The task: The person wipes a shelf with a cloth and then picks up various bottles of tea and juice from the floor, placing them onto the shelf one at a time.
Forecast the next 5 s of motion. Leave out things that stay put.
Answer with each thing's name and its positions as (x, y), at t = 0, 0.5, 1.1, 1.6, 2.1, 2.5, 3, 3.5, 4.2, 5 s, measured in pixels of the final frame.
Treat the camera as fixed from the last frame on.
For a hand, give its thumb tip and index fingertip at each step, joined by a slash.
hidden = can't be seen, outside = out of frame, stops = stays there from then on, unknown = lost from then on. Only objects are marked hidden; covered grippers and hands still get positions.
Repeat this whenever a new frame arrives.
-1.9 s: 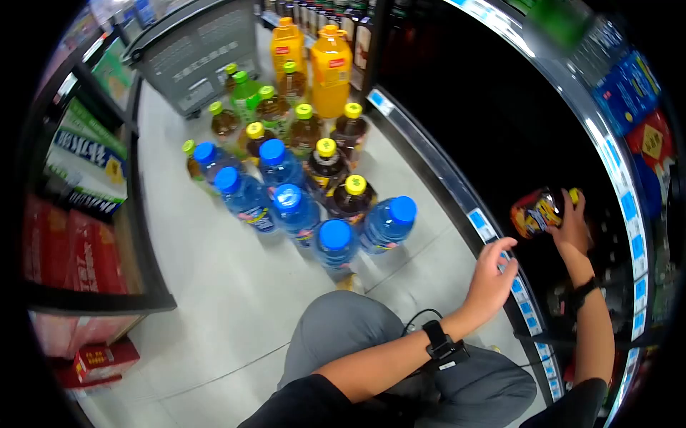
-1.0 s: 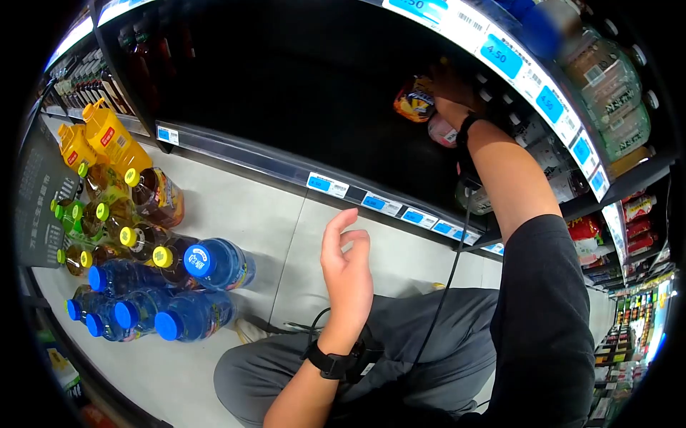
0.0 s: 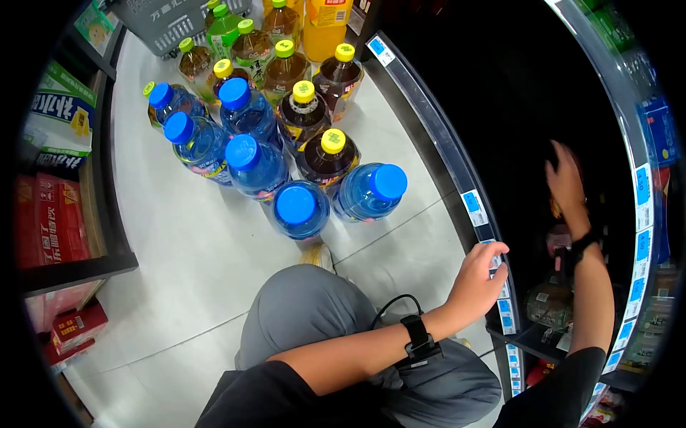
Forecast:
yellow-capped iced tea bottle: (327, 158) (320, 158) (367, 136) (514, 175) (558, 215) (556, 214) (552, 214) (556, 210) hidden hidden
left hand: (504, 262)/(505, 247) (468, 208)/(495, 197) (516, 219)/(535, 224) (556, 300)/(577, 309) (546, 313)/(559, 309) (537, 304)/(549, 297) (526, 304)/(537, 299) (515, 297)/(525, 294) (554, 313)/(553, 315) (528, 307)/(552, 294)
right hand: (551, 162)/(556, 141) (335, 148)/(329, 126) (395, 124)/(406, 112) (556, 153)/(563, 157) (594, 198)/(603, 197) (587, 202)/(594, 202) (568, 225)/(576, 199) (573, 220)/(579, 196) (426, 104)/(428, 89) (315, 108)/(321, 89)

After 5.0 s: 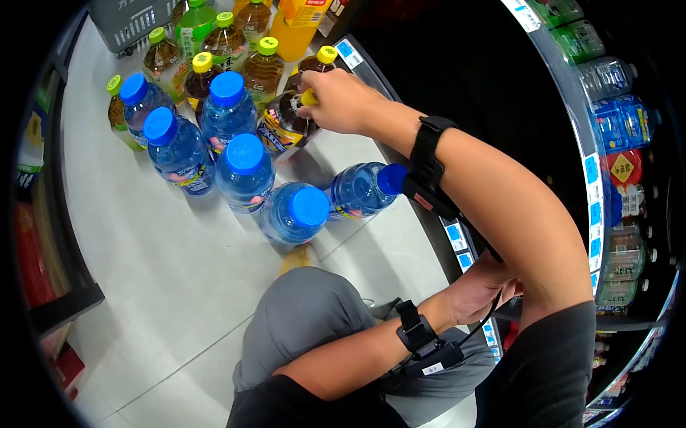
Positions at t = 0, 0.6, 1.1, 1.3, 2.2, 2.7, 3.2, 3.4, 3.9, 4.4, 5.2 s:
yellow-capped iced tea bottle: (285, 122) (475, 146) (508, 209) (508, 212) (506, 205) hidden hidden hidden hidden hidden (505, 191)
yellow-capped iced tea bottle: (312, 67) (312, 67) (312, 67) (312, 67) (312, 67) (312, 67) (306, 88) (312, 94) (354, 113) (473, 197) (508, 220)
left hand: (524, 264)/(536, 253) (516, 295)/(511, 295) (506, 278)/(505, 281) (503, 278)/(503, 280) (501, 281)/(499, 281) (551, 271)/(546, 314) (536, 246)/(543, 247) (535, 250)/(539, 252) (546, 272)/(540, 290) (548, 332)/(540, 338) (530, 284)/(526, 290)
right hand: (304, 109)/(309, 91) (518, 147)/(521, 136) (537, 205)/(538, 196) (538, 211)/(539, 202) (522, 213)/(539, 190) (403, 86)/(411, 72) (325, 76)/(323, 48) (328, 78)/(335, 58) (378, 97)/(393, 97) (518, 180)/(521, 184) (537, 213)/(540, 216)

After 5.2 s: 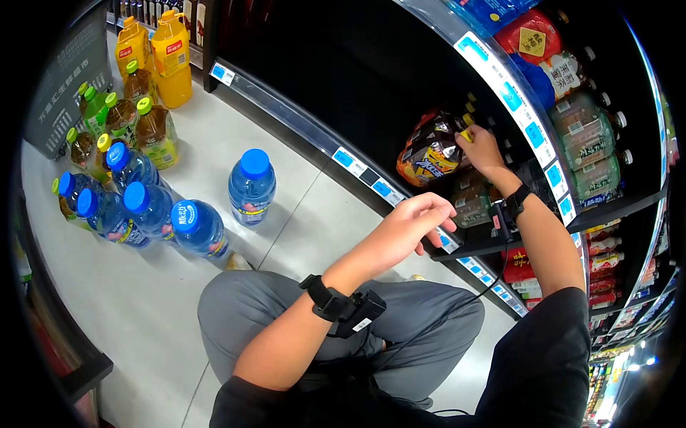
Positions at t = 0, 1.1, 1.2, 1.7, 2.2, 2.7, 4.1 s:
left hand: (446, 205)/(453, 214) (436, 200)/(439, 205) (434, 197)/(437, 203) (421, 186)/(424, 192) (396, 169)/(401, 174) (351, 139)/(362, 143) (108, 142)/(102, 145)
right hand: (457, 132)/(465, 133) (442, 160)/(444, 126) (442, 160)/(443, 125) (421, 188)/(420, 172) (438, 228)/(439, 228) (514, 268)/(513, 268) (476, 295)/(477, 289)

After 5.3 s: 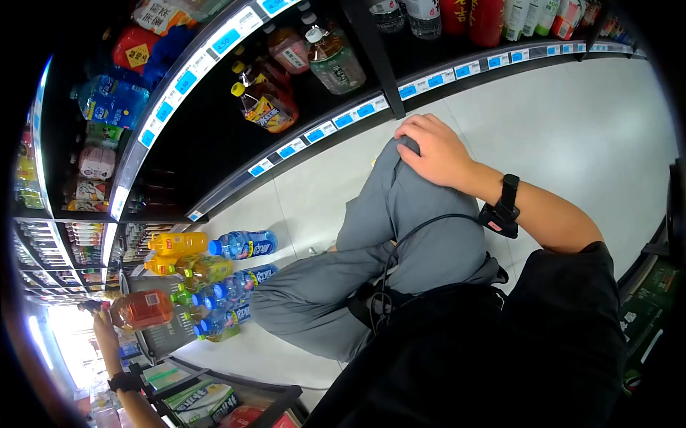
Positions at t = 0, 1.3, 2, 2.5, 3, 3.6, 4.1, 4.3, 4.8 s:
yellow-capped amber tea bottle: (141, 309) (262, 153) (269, 119) (281, 102) (279, 97) (276, 85) (292, 77) (287, 80) (263, 90)
left hand: (102, 305)/(101, 301) (250, 127)/(229, 147) (248, 173)/(251, 173) (262, 188)/(261, 187) (260, 188)/(260, 188) (258, 191)/(258, 190) (250, 198)/(249, 197) (244, 198)/(244, 197) (165, 233)/(166, 232)
right hand: (403, 147)/(403, 137) (276, 175)/(265, 118) (274, 130)/(257, 94) (282, 111)/(271, 77) (276, 97)/(262, 62) (279, 80)/(256, 66) (282, 66)/(257, 60) (282, 67)/(256, 60) (299, 154)/(290, 140)

